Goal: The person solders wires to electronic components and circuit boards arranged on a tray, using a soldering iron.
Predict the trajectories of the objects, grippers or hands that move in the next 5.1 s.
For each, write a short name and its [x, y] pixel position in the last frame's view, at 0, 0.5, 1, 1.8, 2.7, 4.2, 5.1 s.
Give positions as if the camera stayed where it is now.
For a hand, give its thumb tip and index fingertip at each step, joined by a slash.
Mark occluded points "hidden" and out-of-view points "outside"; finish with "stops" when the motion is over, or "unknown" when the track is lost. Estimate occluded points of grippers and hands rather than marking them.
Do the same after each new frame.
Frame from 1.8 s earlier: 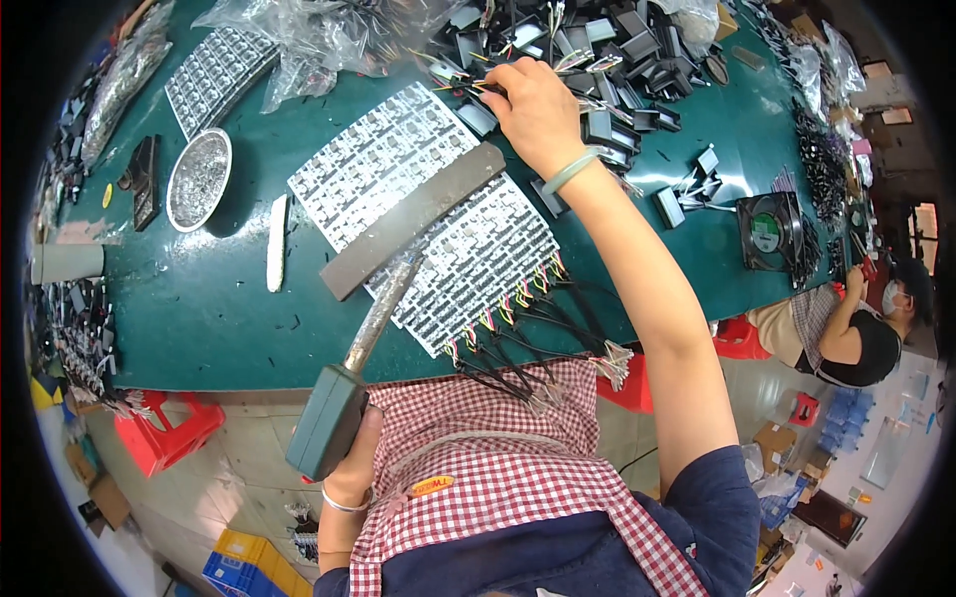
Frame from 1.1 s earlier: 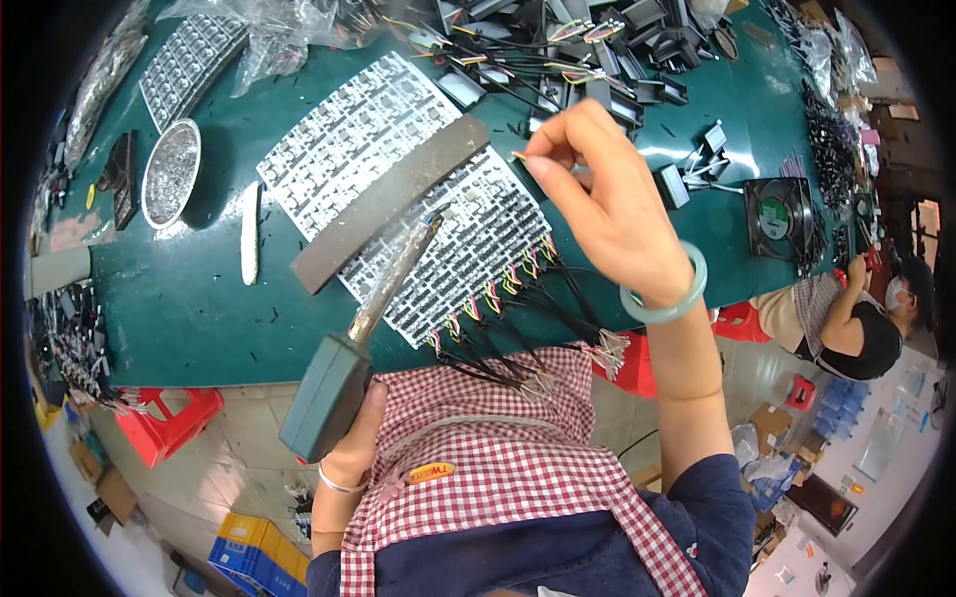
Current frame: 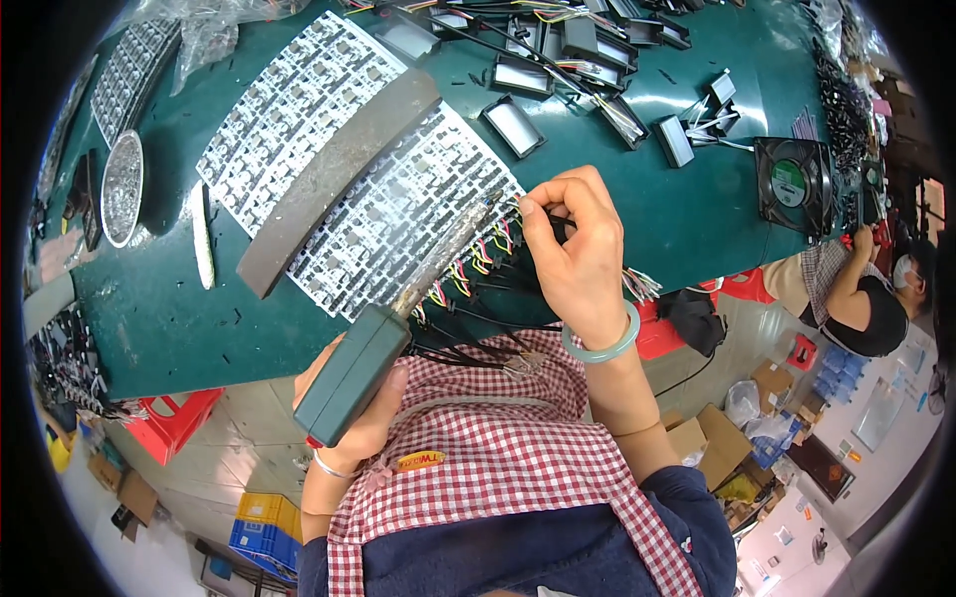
dark green soldering gun: [373, 337] [377, 322] [395, 315] [408, 317] [394, 326] [384, 323] [374, 322]
black cable with colored wire ends: [563, 224] [563, 216] [560, 217] [555, 216] [553, 217] [558, 202] [573, 216]
left hand: [395, 372]/[379, 347] [401, 370]/[378, 333] [406, 366]/[390, 335] [408, 368]/[400, 344] [401, 375]/[388, 345] [399, 373]/[380, 342] [396, 370]/[376, 340]
right hand: [530, 205]/[536, 205] [527, 199]/[532, 198] [526, 199]/[533, 201] [523, 201]/[531, 203] [522, 201]/[527, 204] [526, 195]/[533, 195] [533, 185]/[537, 184]

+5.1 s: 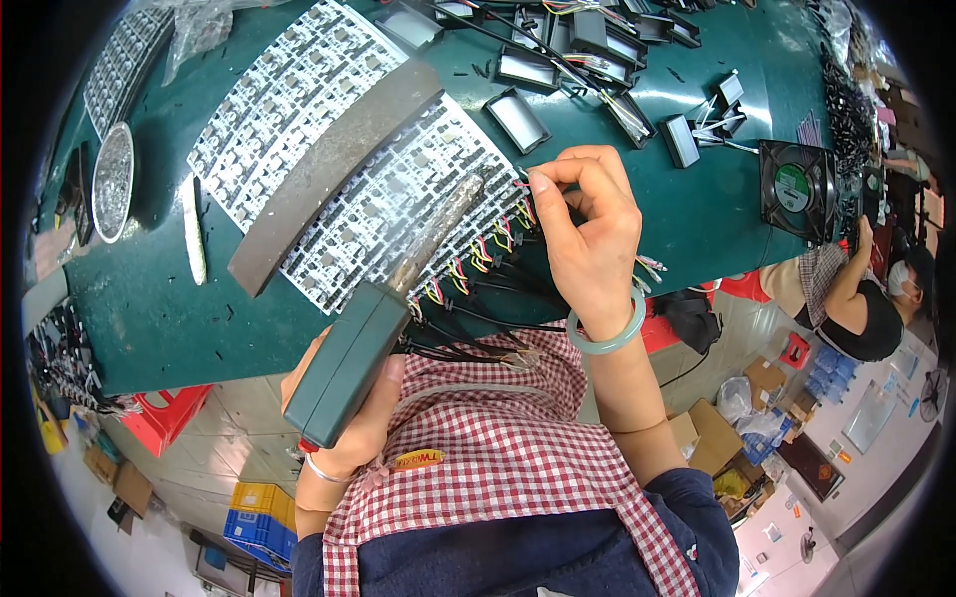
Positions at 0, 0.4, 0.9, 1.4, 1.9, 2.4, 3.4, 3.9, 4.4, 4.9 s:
dark green soldering gun: [370, 316] [371, 317] [380, 317] [395, 317] [401, 316] [394, 319] [402, 314] [75, 475] [90, 382] [312, 337]
black cable with colored wire ends: [575, 212] [571, 210] [562, 215] [555, 215] [552, 216] [551, 215] [549, 214] [540, 208] [545, 209] [555, 213]
left hand: [393, 365]/[373, 335] [393, 364]/[375, 336] [393, 366]/[374, 333] [398, 366]/[387, 341] [400, 364]/[392, 343] [398, 368]/[389, 348] [399, 361]/[390, 341] [146, 412]/[115, 402] [121, 400]/[92, 371] [352, 386]/[306, 336]
right hand: [535, 179]/[540, 179] [531, 185]/[534, 187] [520, 197]/[529, 199] [522, 199]/[532, 198] [524, 199]/[531, 196] [523, 200]/[531, 197] [522, 199]/[533, 198] [518, 193]/[529, 194] [517, 194]/[530, 192] [515, 203]/[519, 191]

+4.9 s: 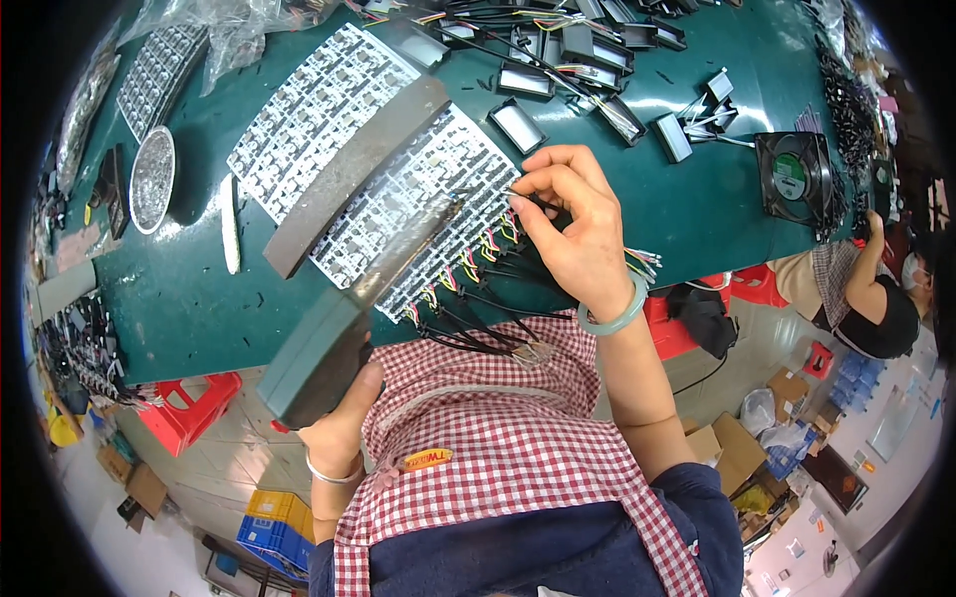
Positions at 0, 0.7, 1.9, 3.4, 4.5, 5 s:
dark green soldering gun: [335, 324] [367, 305] [400, 300] [392, 308] [387, 313] [400, 314]
black cable with colored wire ends: [557, 210] [558, 214] [549, 210] [547, 210] [539, 213] [538, 214]
left hand: [370, 372]/[329, 324] [397, 354]/[367, 316] [410, 343]/[391, 316] [407, 347]/[392, 325] [398, 355]/[381, 328] [405, 354]/[392, 333]

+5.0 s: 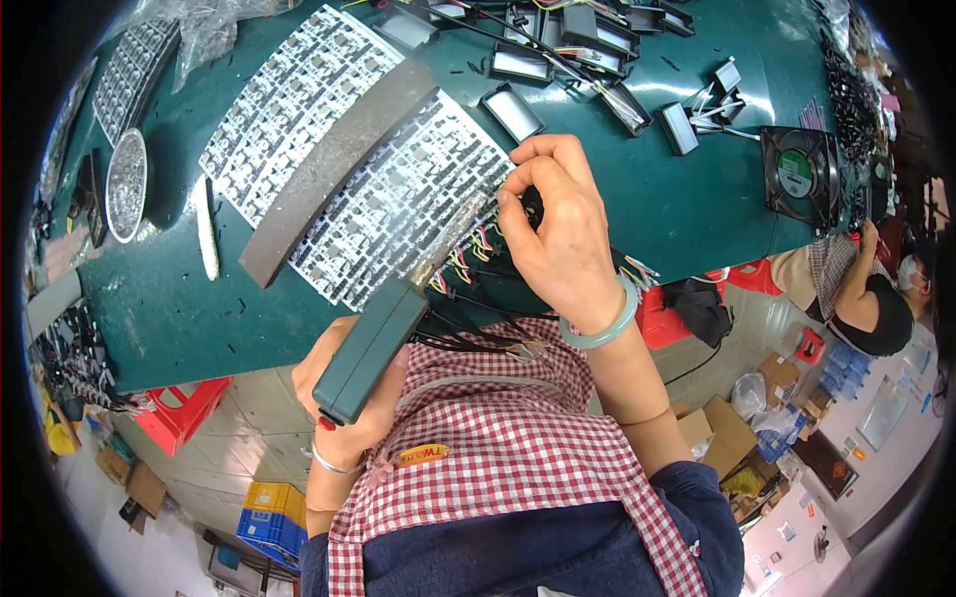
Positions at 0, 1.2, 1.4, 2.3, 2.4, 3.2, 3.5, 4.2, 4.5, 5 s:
dark green soldering gun: [390, 313] [187, 396] [87, 436] [181, 336] [181, 333] [287, 335] [306, 333] [341, 328] [348, 329] [360, 328]
black cable with colored wire ends: [533, 204] [532, 204] [531, 203] [579, 228] [579, 228] hidden hidden hidden hidden hidden
black cable with colored wire ends: hidden hidden hidden outside outside [562, 232] [555, 231] [527, 228] [527, 228] [521, 223]
left hand: [396, 354]/[382, 334] [241, 383]/[223, 370] [106, 397]/[93, 385] [226, 346]/[186, 331] [227, 345]/[186, 329] [337, 368]/[287, 330] [347, 367]/[302, 328] [375, 363]/[354, 341] [379, 364]/[358, 343] [386, 366]/[368, 340]

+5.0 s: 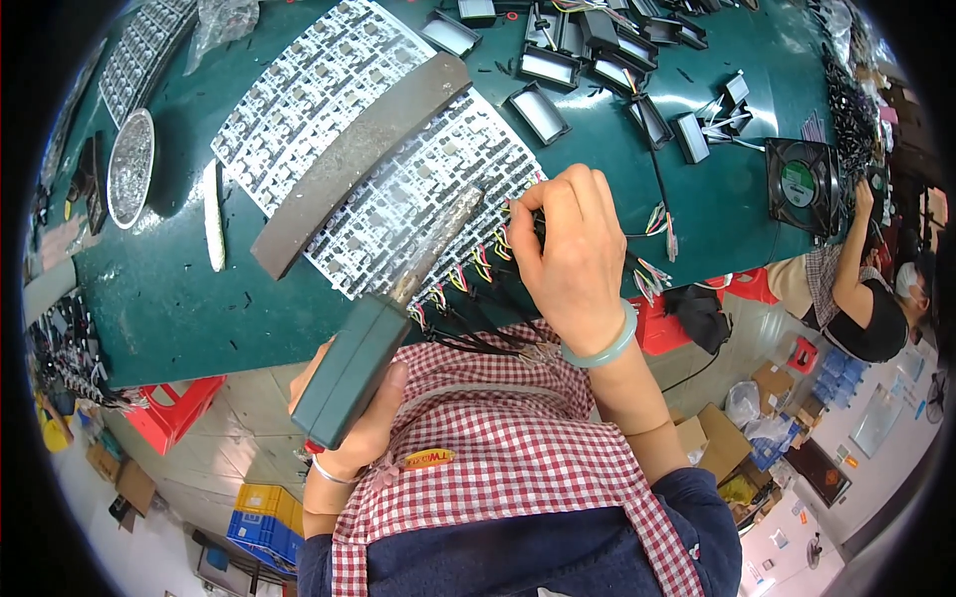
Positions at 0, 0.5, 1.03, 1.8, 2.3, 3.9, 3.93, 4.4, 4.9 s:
dark green soldering gun: [370, 328] [384, 326] [391, 328] [404, 322] [408, 323] [397, 320] [397, 320] [411, 315] [413, 313]
left hand: [396, 368]/[379, 341] [399, 369]/[383, 341] [404, 369]/[390, 345] [405, 369]/[397, 343] [404, 372]/[394, 346] [406, 361]/[389, 337] [406, 361]/[390, 337] [410, 360]/[399, 340] [409, 364]/[399, 344]

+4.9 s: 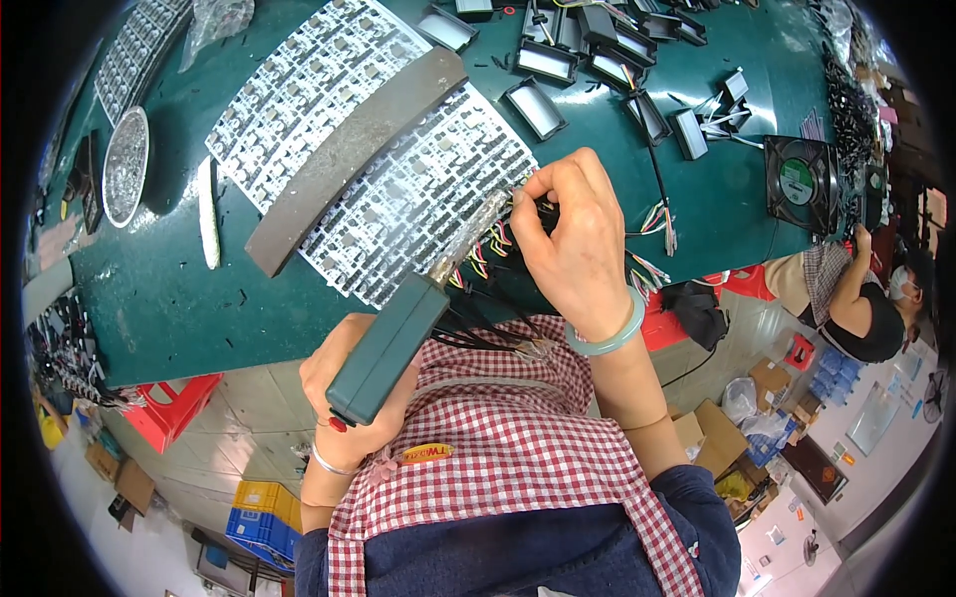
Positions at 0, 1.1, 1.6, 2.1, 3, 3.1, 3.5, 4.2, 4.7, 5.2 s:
dark green soldering gun: [409, 309] [370, 314] [364, 313] [362, 314] [390, 324] [393, 326] [398, 328] [398, 325] [371, 329] [373, 326]
black cable with colored wire ends: hidden [551, 214] [550, 217] [544, 216] [539, 222] [538, 222] [534, 222] [531, 222] [533, 222] [557, 218]
left hand: [406, 360]/[395, 339] [394, 357]/[372, 327] [391, 354]/[370, 330] [389, 352]/[370, 332] [400, 365]/[386, 343] [401, 364]/[388, 342] [396, 369]/[386, 350] [396, 372]/[388, 351] [390, 370]/[371, 342] [393, 365]/[372, 335]

